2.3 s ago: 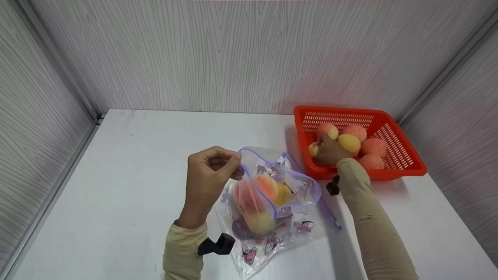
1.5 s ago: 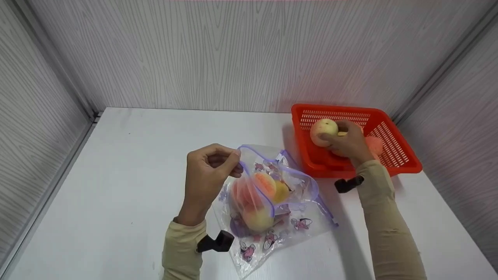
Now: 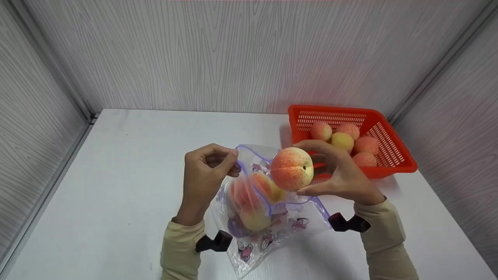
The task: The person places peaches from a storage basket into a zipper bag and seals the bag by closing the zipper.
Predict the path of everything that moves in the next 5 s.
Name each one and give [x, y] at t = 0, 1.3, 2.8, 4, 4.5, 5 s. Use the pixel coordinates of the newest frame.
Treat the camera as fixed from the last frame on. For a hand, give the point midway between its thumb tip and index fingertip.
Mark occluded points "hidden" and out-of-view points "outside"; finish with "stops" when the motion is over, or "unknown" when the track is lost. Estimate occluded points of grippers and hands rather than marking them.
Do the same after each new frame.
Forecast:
clear zipper bag with purple seal: [258, 193] [264, 193] [270, 184] [266, 187] stops
red and pale yellow peach: [292, 169] [281, 203] [286, 186] [284, 181] stops
right hand: [293, 166] [289, 179] [300, 139] [331, 137] [331, 143] unknown

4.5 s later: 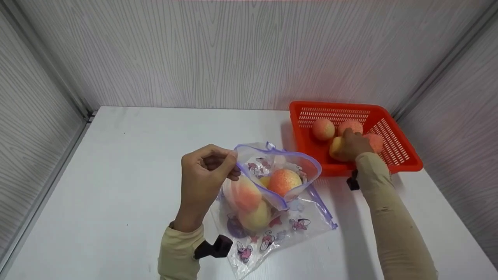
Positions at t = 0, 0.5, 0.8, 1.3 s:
yellow peach: [339, 148] [343, 136] [345, 128] [345, 121]

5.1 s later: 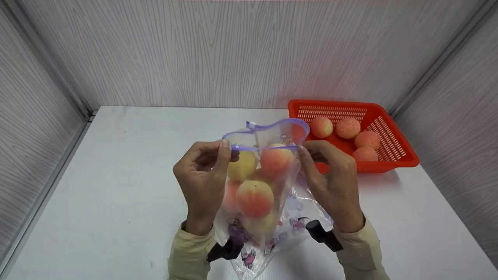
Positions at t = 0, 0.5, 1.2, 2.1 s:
clear zipper bag with purple seal: [259, 179] [264, 174] [262, 167] [266, 170]
red and pale yellow peach: [276, 159] [269, 151] [255, 151] [258, 156]
yellow peach: [242, 165] [243, 171] [239, 177] [240, 183]
left hand: [225, 141] [230, 145] [210, 135] [202, 134]
right hand: [295, 148] [303, 142] [300, 118] [331, 126]

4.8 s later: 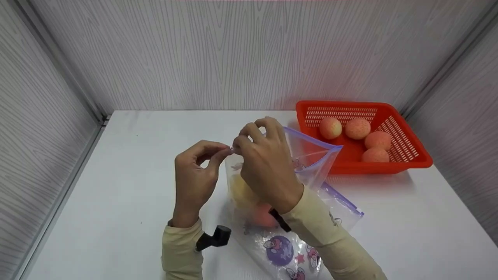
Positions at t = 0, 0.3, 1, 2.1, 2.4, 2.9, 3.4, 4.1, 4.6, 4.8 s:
left hand: [228, 146] [227, 147] [223, 145] [216, 144] [214, 144] [212, 144] [210, 143] stops
right hand: [236, 143] [238, 144] [255, 143] [286, 140] [295, 139] [307, 141] [321, 142] [326, 144] [281, 151] [280, 149]

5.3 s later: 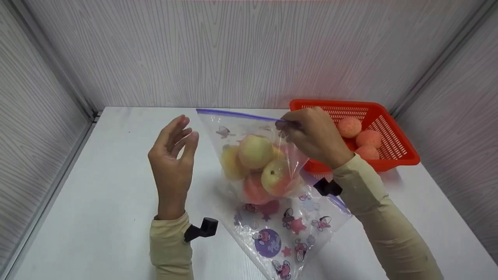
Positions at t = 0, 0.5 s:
clear zipper bag with purple seal: [257, 158] [246, 128]
left hand: [190, 123] [229, 134]
right hand: [275, 125] [255, 101]

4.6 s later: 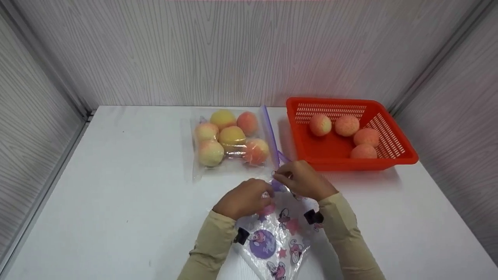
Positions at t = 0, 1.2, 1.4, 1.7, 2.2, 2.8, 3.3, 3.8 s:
cartoon-printed zipper bag: [276, 223] [245, 214] [245, 215] [244, 215] [231, 223] [225, 226] [233, 218] [242, 207]
left hand: [269, 196] [240, 194] [255, 191] [269, 204] [263, 204] [265, 196] [277, 178] [269, 155]
right hand: [271, 173] [266, 195] [284, 171] [285, 173] [275, 184] [272, 185] [274, 166] [274, 152]

